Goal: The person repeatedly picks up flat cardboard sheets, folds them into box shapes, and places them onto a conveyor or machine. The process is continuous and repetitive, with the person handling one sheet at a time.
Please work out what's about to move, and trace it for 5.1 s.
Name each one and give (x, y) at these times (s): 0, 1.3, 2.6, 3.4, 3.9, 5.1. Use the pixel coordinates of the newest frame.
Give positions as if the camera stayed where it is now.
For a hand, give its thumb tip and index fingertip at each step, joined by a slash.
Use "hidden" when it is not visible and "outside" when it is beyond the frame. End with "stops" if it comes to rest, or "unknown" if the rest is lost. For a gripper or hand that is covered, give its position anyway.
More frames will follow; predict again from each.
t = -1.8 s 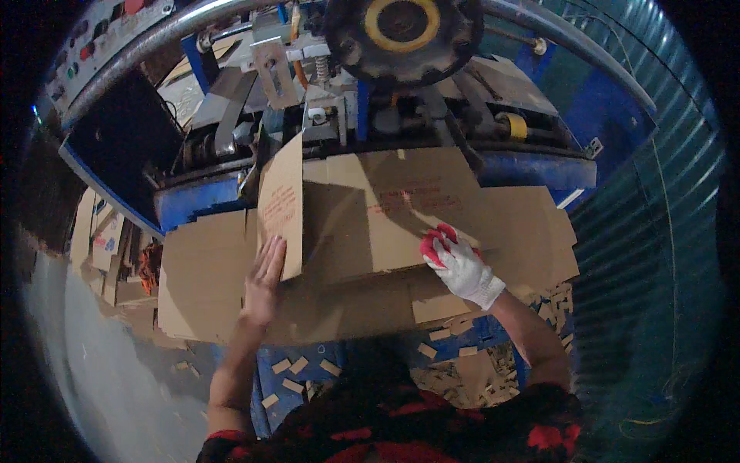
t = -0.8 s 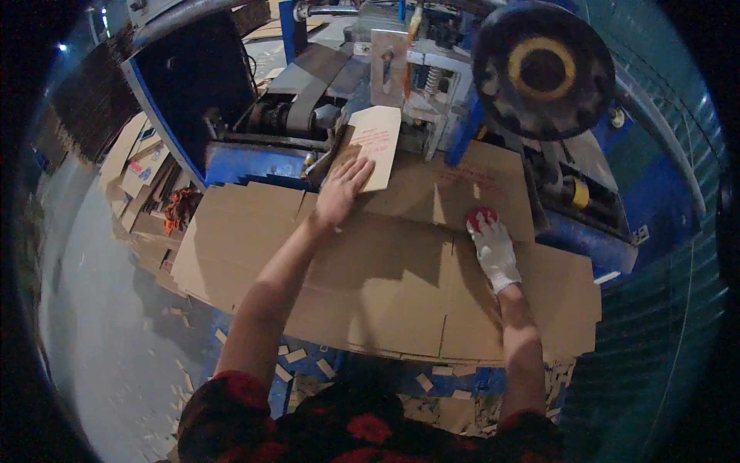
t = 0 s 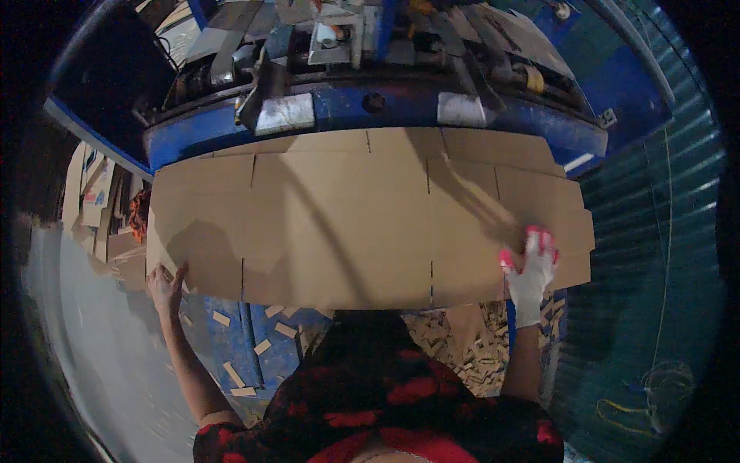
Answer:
brown cardboard box blank: (364, 226) (371, 167) hidden hidden hidden hidden
brown cardboard box blank: hidden (360, 255) (347, 225) (363, 190) (377, 83) hidden
brown cardboard box blank: hidden hidden hidden (196, 216) (196, 216) (352, 238)
left hand: (183, 266)/(162, 266) (263, 235)/(261, 190) (189, 281)/(166, 279) (257, 249)/(256, 213) (275, 115)/(281, 83) (190, 267)/(167, 270)
right hand: (514, 255)/(539, 236) (448, 221)/(435, 205) (551, 279)/(572, 278) (442, 261)/(424, 243) (429, 119)/(412, 102) (562, 280)/(568, 267)

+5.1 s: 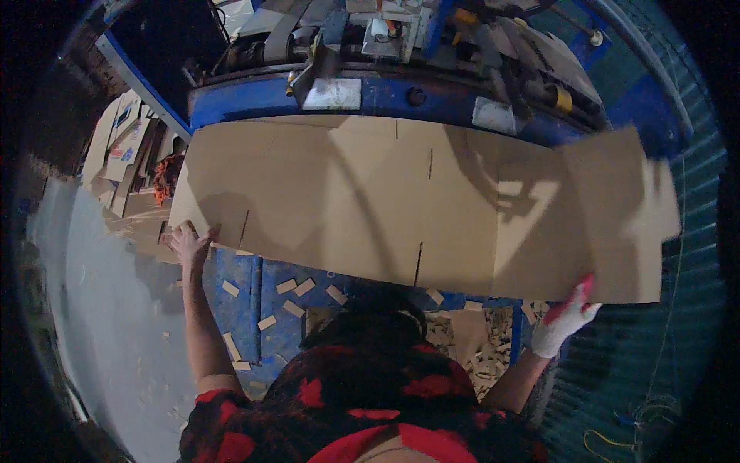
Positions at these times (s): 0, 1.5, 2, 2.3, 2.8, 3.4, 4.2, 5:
brown cardboard box blank: (387, 208) (484, 41) hidden hidden hidden hidden hidden hidden
brown cardboard box blank: hidden (411, 189) (420, 186) (429, 185) (429, 197) (403, 201) (385, 201) (411, 66)
left hand: (213, 227)/(188, 227) (326, 105)/(336, 82) (196, 201)/(180, 197) (191, 194)/(177, 198) (184, 205)/(170, 199) (190, 229)/(177, 205) (278, 234)/(294, 202) (340, 79)/(341, 56)
right hand: (573, 282)/(580, 272) (479, 100)/(478, 84) (561, 179)/(570, 180) (587, 186)/(589, 187) (570, 243)/(584, 240) (567, 258)/(566, 254) (457, 279)/(450, 252) (478, 99)/(466, 83)

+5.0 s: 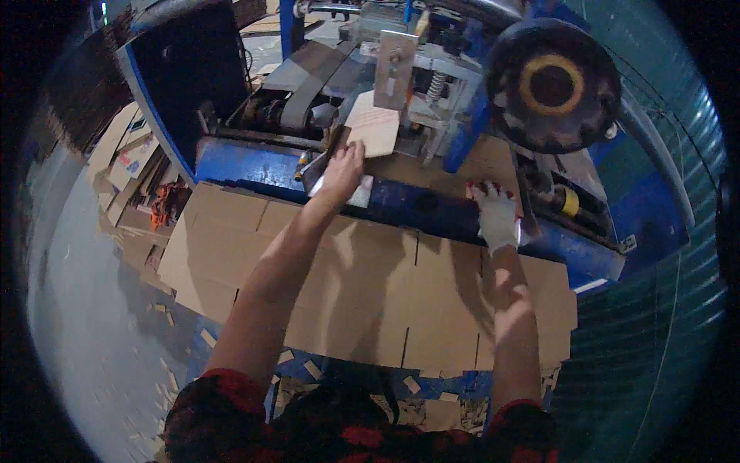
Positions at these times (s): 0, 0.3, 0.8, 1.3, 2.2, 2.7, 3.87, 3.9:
brown cardboard box blank: (428, 166) (372, 89) hidden hidden hidden hidden hidden hidden
brown cardboard box blank: (370, 289) (370, 289) (358, 290) (357, 287) (399, 296) (384, 320) (424, 165) (425, 160)
left hand: (353, 167)/(359, 141) (275, 228)/(275, 217) (200, 291)/(179, 282) (196, 289)/(175, 280) (227, 278)/(232, 261) (267, 323)/(282, 298) (353, 167)/(361, 142) (354, 166)/(360, 141)
right hand: (488, 207)/(479, 188) (510, 257)/(523, 232) (550, 373)/(552, 369) (534, 345)/(538, 340) (542, 358)/(543, 353) (439, 392)/(436, 371) (496, 218)/(487, 191) (498, 214)/(490, 186)

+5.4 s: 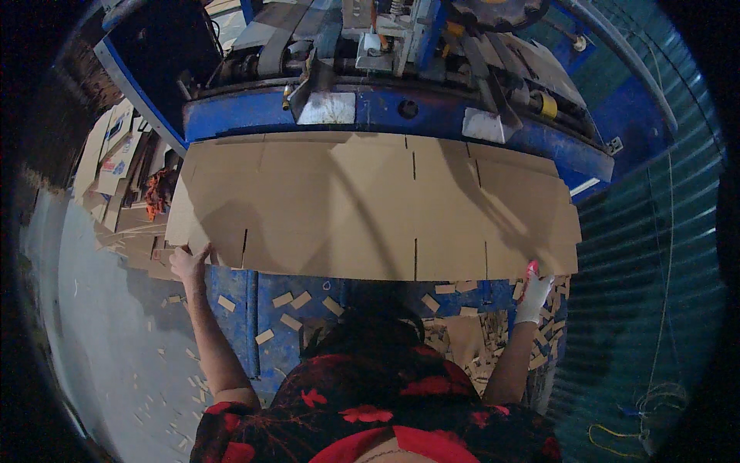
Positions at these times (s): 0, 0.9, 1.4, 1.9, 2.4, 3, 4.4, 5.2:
brown cardboard box blank: (372, 208) (367, 187) (388, 220) (399, 157) (406, 115) (336, 27) hidden hidden
brown cardboard box blank: hidden hidden hidden (378, 205) (378, 205) (378, 205) (390, 194) (401, 84)
left hand: (207, 247)/(180, 248) (212, 206)/(218, 197) (235, 268)/(229, 241) (307, 192)/(318, 158) (324, 130)/(334, 106) (279, 154)/(273, 138) (281, 223)/(262, 188) (329, 111)/(336, 82)
right hand: (530, 270)/(546, 266) (530, 261)/(537, 253) (507, 283)/(519, 264) (473, 217)/(459, 198) (469, 163)/(453, 145) (486, 157)/(497, 130) (471, 250)/(461, 232) (470, 126)/(467, 101)

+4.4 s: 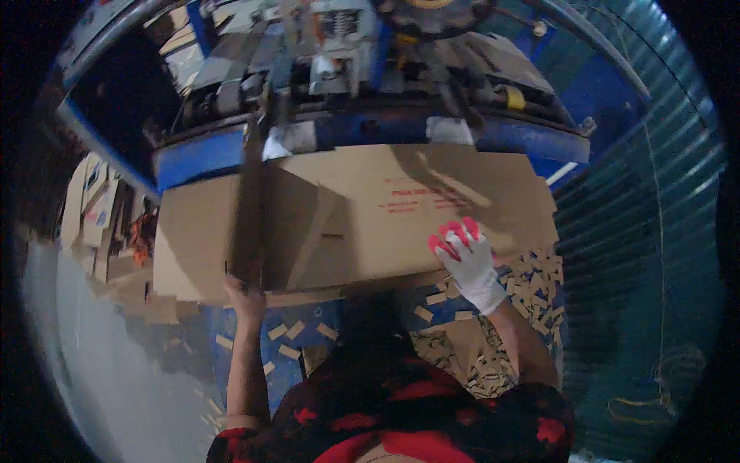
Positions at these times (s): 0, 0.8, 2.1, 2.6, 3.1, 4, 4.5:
brown cardboard box blank: (361, 220) (359, 104) hidden hidden hidden hidden hidden
brown cardboard box blank: (194, 237) (194, 237) (357, 229) (356, 230) (350, 246) (371, 101) hidden
brown cardboard box blank: hidden hidden hidden hidden (191, 251) (191, 251) (334, 244)
left hand: (259, 265)/(234, 233) (291, 143)/(294, 113) (187, 289)/(172, 294) (194, 283)/(195, 270) (253, 322)/(243, 295) (285, 126)/(286, 102) (209, 280)/(178, 278)
right hand: (451, 262)/(437, 247) (435, 135)/(429, 110) (517, 248)/(530, 245) (524, 258)/(525, 254) (473, 297)/(481, 273) (426, 126)/(414, 112) (500, 249)/(521, 220)

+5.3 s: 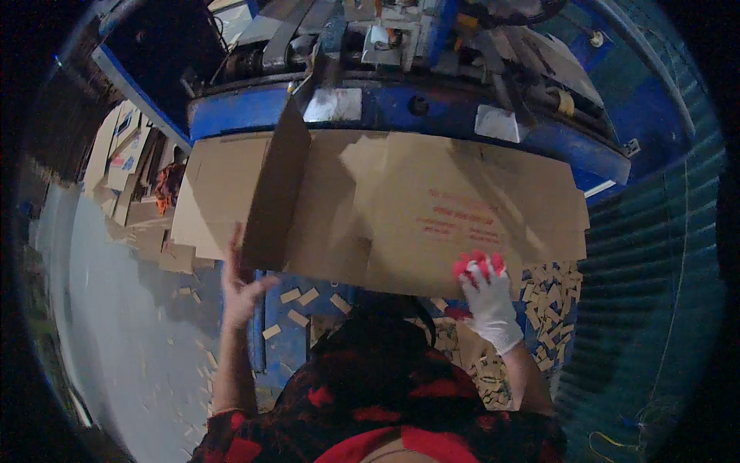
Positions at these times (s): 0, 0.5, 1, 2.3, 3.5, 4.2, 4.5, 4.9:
brown cardboard box blank: (370, 214) (414, 146) (411, 57) hidden hidden hidden hidden hidden
brown cardboard box blank: (217, 197) (217, 197) (217, 197) (383, 224) (385, 223) (378, 209) (391, 188) (417, 147)
left hand: (276, 271)/(255, 233) (317, 172)/(321, 142) (348, 84)/(347, 61) (213, 251)/(198, 225) (180, 233)/(184, 223) (246, 215)/(248, 195) (264, 203)/(281, 162) (319, 180)/(336, 148)
right hand: (471, 305)/(466, 278) (481, 204)/(465, 183) (490, 100)/(480, 79) (587, 276)/(621, 280) (587, 275)/(602, 269) (444, 300)/(446, 260) (472, 259)/(460, 234) (491, 199)/(476, 184)

